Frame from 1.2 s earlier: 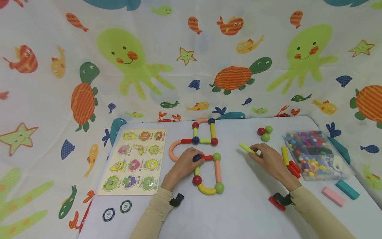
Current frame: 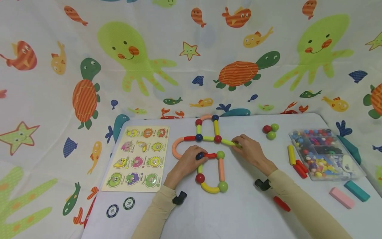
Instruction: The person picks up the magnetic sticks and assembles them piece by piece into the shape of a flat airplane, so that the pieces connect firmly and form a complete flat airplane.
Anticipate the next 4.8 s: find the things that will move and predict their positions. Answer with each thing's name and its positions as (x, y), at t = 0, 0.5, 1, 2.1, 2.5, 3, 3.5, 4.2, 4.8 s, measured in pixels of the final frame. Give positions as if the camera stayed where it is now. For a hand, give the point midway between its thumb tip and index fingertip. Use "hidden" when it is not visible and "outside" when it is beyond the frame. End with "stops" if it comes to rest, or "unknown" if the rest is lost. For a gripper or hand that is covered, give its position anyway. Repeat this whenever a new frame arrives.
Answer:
yellow magnetic stick: (292, 155) (292, 155) hidden (287, 152) (272, 146) (243, 150) (234, 152) stops
right hand: (230, 145) (239, 147) (274, 150) (286, 156) (271, 150) (242, 153) (233, 154) (232, 152) (251, 142)

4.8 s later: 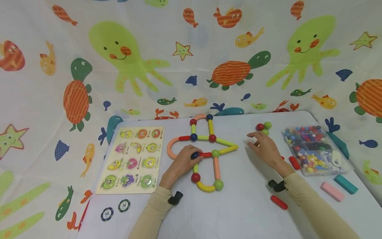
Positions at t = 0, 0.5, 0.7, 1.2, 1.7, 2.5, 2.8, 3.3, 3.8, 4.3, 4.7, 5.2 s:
green magnetic ball: (264, 132) (264, 133) (264, 134) (264, 134) (248, 146) (241, 146) stops
left hand: (200, 157) (200, 157) (200, 157) (213, 151) (224, 152) (223, 152) (225, 149) (221, 142) (221, 140) (222, 141) (204, 150) (192, 156)
right hand: (245, 141) (264, 133) (262, 133) (262, 134) (245, 146) (237, 147) (237, 147) (237, 147) (235, 146) (235, 145) (243, 146) (269, 154)

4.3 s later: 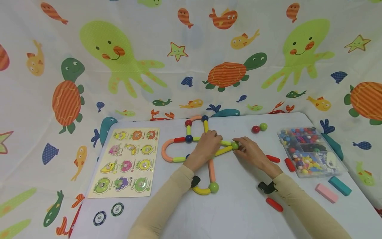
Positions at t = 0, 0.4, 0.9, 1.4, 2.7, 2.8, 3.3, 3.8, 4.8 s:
short red magnetic stick: (273, 159) (273, 159) (271, 159) (269, 157) (243, 142) stops
short red magnetic stick: (274, 204) (274, 204) (274, 204) (274, 204) (274, 204) (274, 204) (274, 204) (274, 204) (269, 185)
left hand: (218, 143) (200, 152) (187, 158) stops
right hand: (231, 147) (239, 148) (265, 155) (265, 157) (240, 144) (240, 144) (252, 147) (268, 176) (262, 186)

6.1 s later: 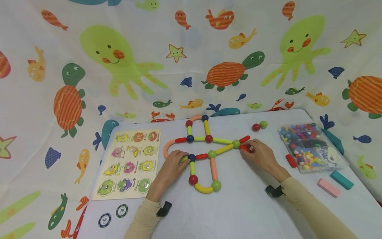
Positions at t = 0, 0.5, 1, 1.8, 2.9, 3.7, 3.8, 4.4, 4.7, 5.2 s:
red magnetic ball: (256, 127) (256, 127) (256, 126) (258, 130) (253, 135) stops
right hand: (240, 150) (253, 134) (253, 126) (254, 130) (251, 134) (253, 130) (256, 127) (261, 122) (261, 123) (261, 128)

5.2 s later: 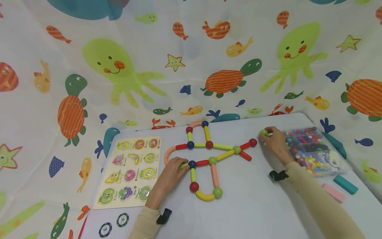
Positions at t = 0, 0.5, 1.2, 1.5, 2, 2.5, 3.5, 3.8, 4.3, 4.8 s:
green magnetic ball: (264, 133) (262, 151) (256, 159) stops
left hand: (186, 166) (186, 166) (186, 166) (193, 160) (238, 153) (245, 157) (245, 155) (242, 154) (238, 153) (238, 152)
right hand: (261, 132) (258, 150) (253, 160) (252, 160) (253, 160) (252, 160) (252, 159) (264, 155) (287, 161) (286, 164)

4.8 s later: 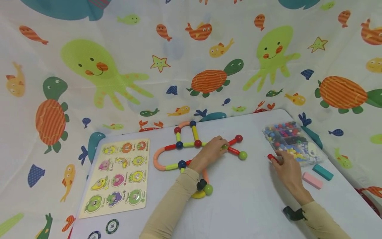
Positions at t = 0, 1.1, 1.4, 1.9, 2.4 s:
short red magnetic stick: (274, 158) (253, 146) (246, 145) (242, 144) (241, 145)
right hand: (271, 157) (250, 147) (243, 147) (240, 145) (239, 145)

